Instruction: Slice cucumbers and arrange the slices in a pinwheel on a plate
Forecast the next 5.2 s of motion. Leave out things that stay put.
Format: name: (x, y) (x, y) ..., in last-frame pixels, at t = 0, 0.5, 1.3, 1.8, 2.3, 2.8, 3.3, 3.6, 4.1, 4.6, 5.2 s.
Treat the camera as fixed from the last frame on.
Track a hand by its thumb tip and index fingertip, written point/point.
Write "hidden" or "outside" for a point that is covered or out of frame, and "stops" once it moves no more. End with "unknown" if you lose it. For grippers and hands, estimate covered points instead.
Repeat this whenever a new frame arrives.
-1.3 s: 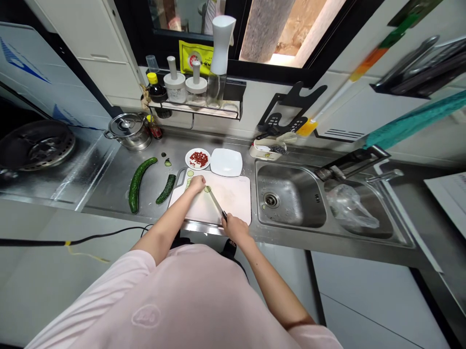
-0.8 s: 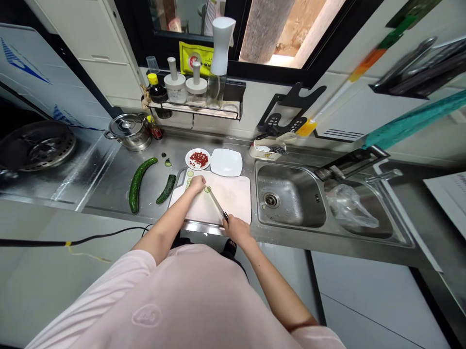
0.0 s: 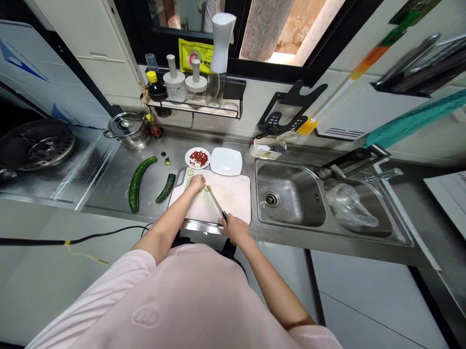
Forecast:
black-handled cleaver: (217, 205) (217, 203) (220, 208) (220, 209) (225, 207) (231, 204) stops
thin cucumber slice: (207, 188) (207, 188) (207, 188) (207, 188) (207, 188) (209, 188) (208, 189) (207, 192) (189, 198) stops
left hand: (204, 186)/(205, 183) (204, 186)/(205, 183) (204, 186)/(205, 183) (204, 186)/(205, 183) (204, 185)/(205, 183) (206, 188)/(206, 185) (206, 187)/(208, 186) (206, 191)/(206, 189) (187, 197)/(186, 195) (182, 198)/(182, 195) (183, 195)/(183, 191)
right hand: (223, 219)/(228, 221) (223, 219)/(227, 220) (226, 224)/(230, 226) (228, 227)/(232, 230) (230, 224)/(234, 228) (233, 220)/(237, 224) (231, 218)/(236, 221) (231, 216)/(236, 221) unknown

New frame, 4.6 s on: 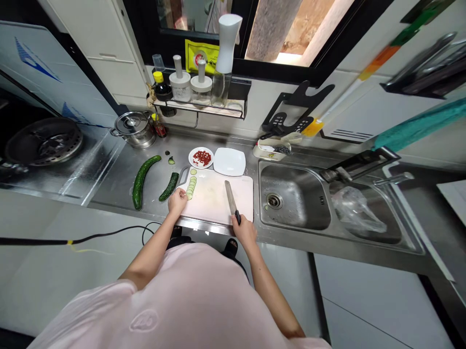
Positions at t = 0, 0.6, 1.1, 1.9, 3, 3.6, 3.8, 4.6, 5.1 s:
black-handled cleaver: (232, 202) (232, 201) (232, 201) (232, 201) (224, 206) stops
thin cucumber slice: (193, 172) (193, 172) (194, 172) (204, 178) (211, 190) stops
left hand: (185, 196)/(185, 194) (186, 194)/(186, 190) (193, 173)/(192, 168) (201, 177)/(202, 174) (209, 187)/(211, 184) stops

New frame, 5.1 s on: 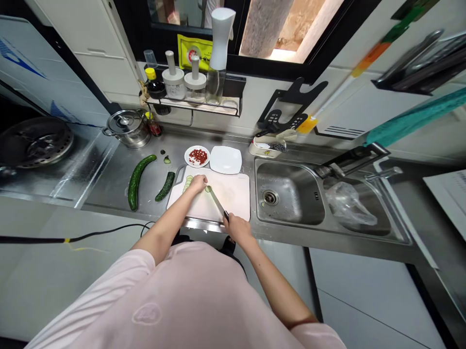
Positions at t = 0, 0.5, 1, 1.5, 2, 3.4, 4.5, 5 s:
right hand: (224, 218)/(228, 220) (224, 217)/(228, 219) (224, 217)/(228, 219) (228, 224)/(232, 226) (224, 219)/(229, 221) (225, 221)/(229, 223) (227, 225)/(231, 227) (228, 227)/(232, 230)

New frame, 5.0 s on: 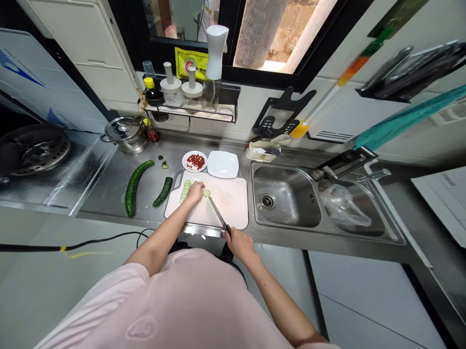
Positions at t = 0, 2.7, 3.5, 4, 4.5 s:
black-handled cleaver: (219, 214) (242, 205) (242, 200) stops
thin cucumber slice: (206, 193) (183, 201) (184, 198) stops
left hand: (201, 189)/(205, 188) (184, 202)/(185, 198) (210, 178)/(207, 175) (211, 174)/(210, 173) (214, 176)/(212, 174)
right hand: (226, 232)/(230, 234) (243, 213)/(245, 215) (242, 184)/(246, 183) (235, 174)/(236, 175) (239, 178)/(241, 176)

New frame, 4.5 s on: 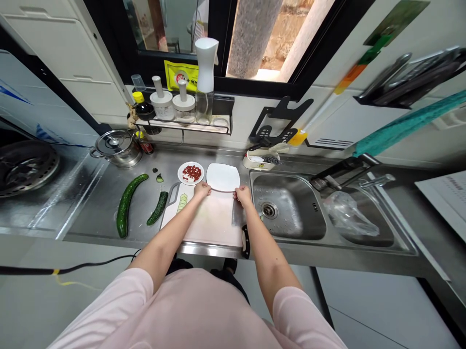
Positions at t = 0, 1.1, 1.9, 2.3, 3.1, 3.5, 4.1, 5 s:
square white plate: (223, 177) (210, 207) (209, 211) stops
thin cucumber slice: (180, 209) (180, 209) (180, 209) (180, 209) (180, 209) (173, 224) (173, 225) (194, 216)
left hand: (210, 188)/(209, 186) (195, 222)/(192, 222) (192, 226)/(191, 225) (192, 226)/(190, 226) (185, 224)/(184, 223) (177, 222)/(173, 219) (178, 223)/(174, 222) (195, 214)/(192, 211)
right hand: (237, 190)/(238, 187) (227, 220)/(232, 219) (224, 226)/(228, 224) (224, 227)/(228, 225) (224, 226)/(229, 224) (226, 228)/(230, 223) (225, 225)/(228, 221) (211, 217)/(210, 210)

